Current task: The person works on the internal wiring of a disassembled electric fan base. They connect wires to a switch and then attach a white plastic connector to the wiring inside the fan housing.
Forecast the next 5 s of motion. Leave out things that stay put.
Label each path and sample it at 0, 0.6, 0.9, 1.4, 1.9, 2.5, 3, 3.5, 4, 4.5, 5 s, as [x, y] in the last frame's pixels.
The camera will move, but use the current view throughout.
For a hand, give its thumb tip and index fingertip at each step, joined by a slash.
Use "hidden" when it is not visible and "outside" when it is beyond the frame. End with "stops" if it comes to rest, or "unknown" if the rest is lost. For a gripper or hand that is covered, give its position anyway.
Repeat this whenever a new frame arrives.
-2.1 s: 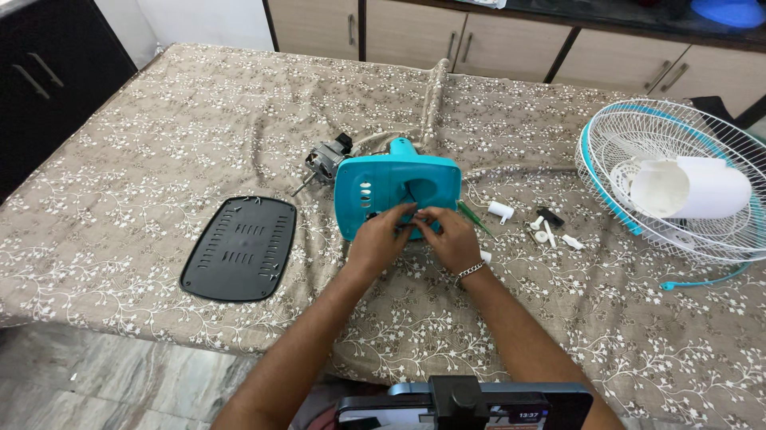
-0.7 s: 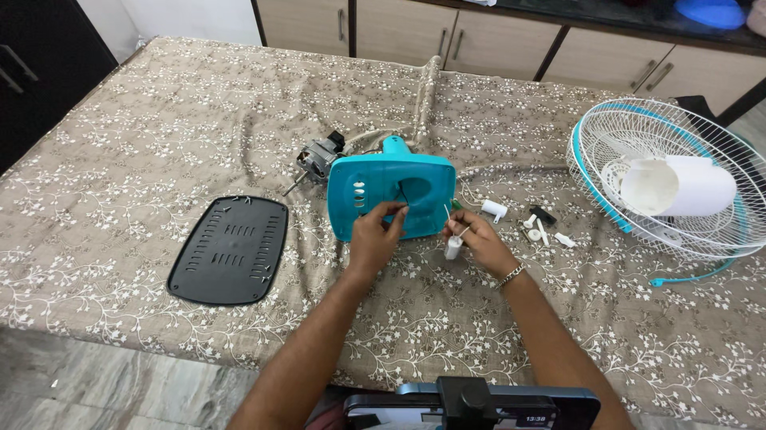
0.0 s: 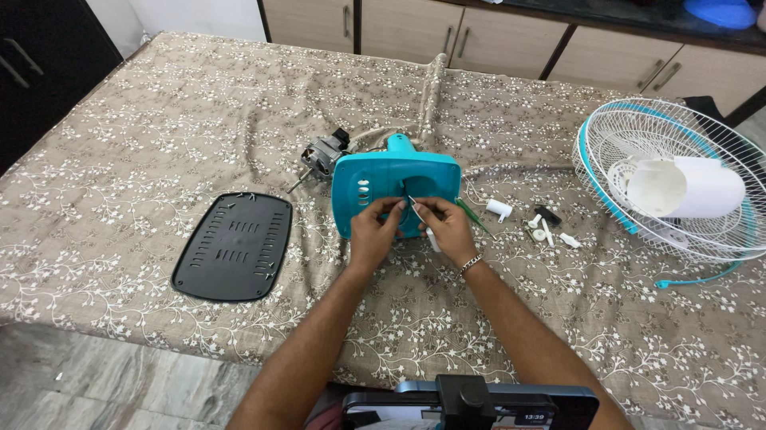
right hand: [418, 208]/[413, 202] [416, 212]/[412, 206] [418, 211]/[414, 206] [420, 212]/[417, 208] [414, 210]/[400, 211] [410, 211]/[404, 206] [410, 211]/[406, 207] [415, 209]/[410, 205] [407, 215]/[405, 210] [417, 206]/[413, 202] [422, 203]/[418, 206]

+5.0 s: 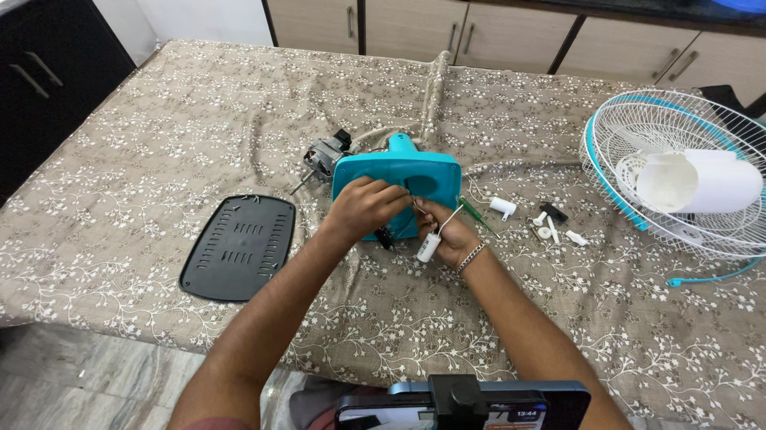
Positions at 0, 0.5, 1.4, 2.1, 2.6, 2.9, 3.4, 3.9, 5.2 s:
white cylindrical capacitor with leads: [429, 247] [427, 233] [427, 242] [426, 241] [425, 242] [422, 236] [428, 238] [428, 239] [433, 231]
left hand: [398, 200]/[405, 198] [396, 204]/[395, 200] [393, 207]/[402, 204] [396, 203]/[401, 194] [392, 206]/[396, 203] [398, 203]/[396, 203] [405, 204]/[395, 193] [423, 223]/[417, 221] [407, 239]/[407, 229]
right hand: [422, 201]/[418, 204] [413, 205]/[411, 198] [414, 206]/[409, 202] [415, 204]/[412, 201] [413, 207]/[410, 202] [408, 207]/[406, 202] [421, 202]/[420, 197] [423, 202]/[421, 199] [435, 204]/[429, 193]

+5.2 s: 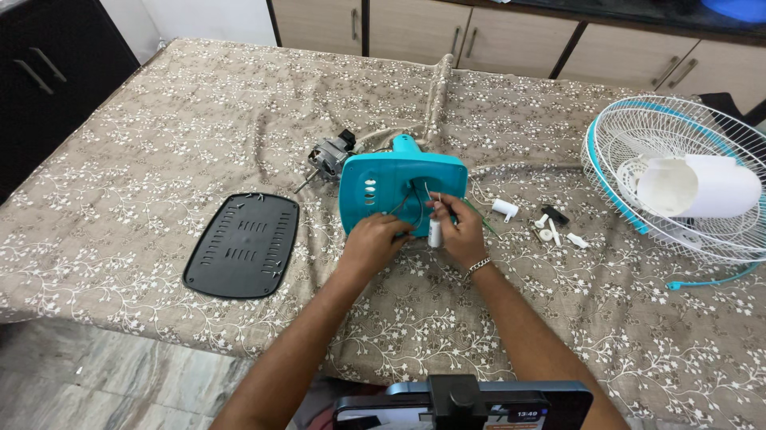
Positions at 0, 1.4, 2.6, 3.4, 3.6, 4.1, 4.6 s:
black push-button switch assembly: [400, 235] [383, 225] [384, 230] [382, 226] [390, 240] [382, 228] [380, 226]
left hand: [410, 240]/[410, 230] [404, 215]/[397, 203] [400, 224]/[388, 201] [398, 219]/[375, 202] [394, 216]/[371, 199] [399, 220]/[378, 201] [394, 216]/[378, 191]
right hand: [437, 205]/[432, 194] [418, 212]/[418, 201] [416, 217]/[413, 209] stops

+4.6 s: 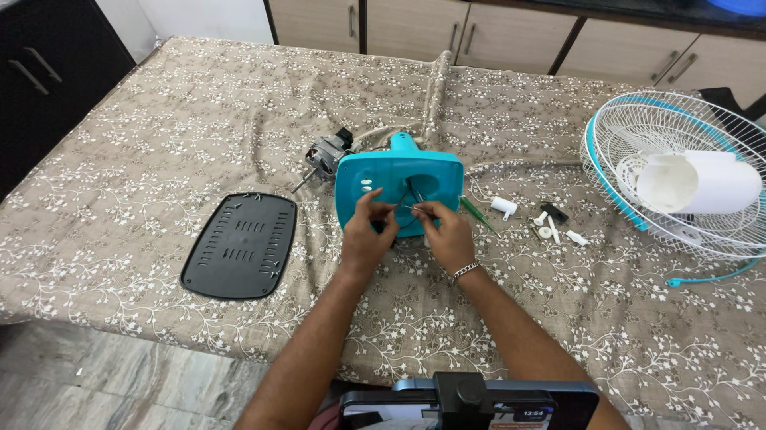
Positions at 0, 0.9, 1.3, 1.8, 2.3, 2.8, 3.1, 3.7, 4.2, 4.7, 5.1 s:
black push-button switch assembly: [379, 226] hidden hidden hidden [396, 244] stops
left hand: [393, 216]/[377, 190] [411, 210]/[409, 206] [411, 209]/[412, 205] [412, 210]/[410, 200] [409, 210]/[408, 201] [410, 210]/[411, 201] [409, 210]/[409, 200] [410, 215]/[409, 202] [393, 210]/[412, 205] [401, 210]/[408, 206] [396, 210]/[404, 204]
right hand: [416, 213]/[417, 208] [416, 214]/[421, 211] [428, 203]/[429, 198] [421, 209]/[419, 203] [420, 210]/[418, 206] stops

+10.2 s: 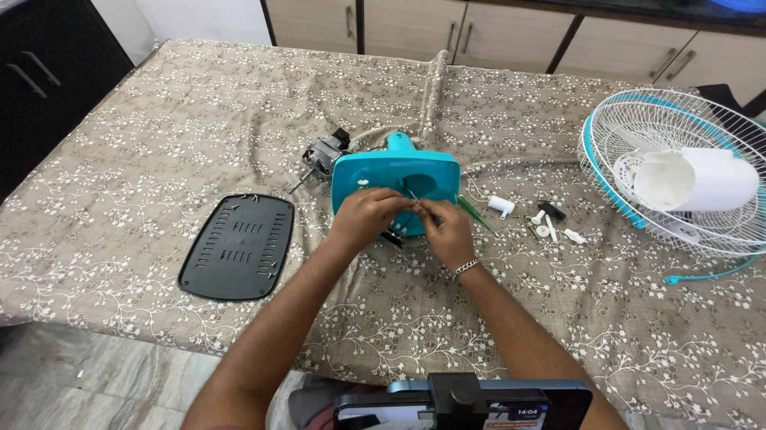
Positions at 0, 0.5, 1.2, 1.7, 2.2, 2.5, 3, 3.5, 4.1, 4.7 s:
left hand: [405, 207]/[411, 202] [404, 214]/[402, 206] [401, 208]/[403, 204] [405, 210]/[402, 204] [412, 216]/[407, 222] [404, 213]/[400, 201] [408, 215]/[408, 209] [408, 218]/[407, 213] [414, 220]/[411, 207] [408, 209]/[407, 205]

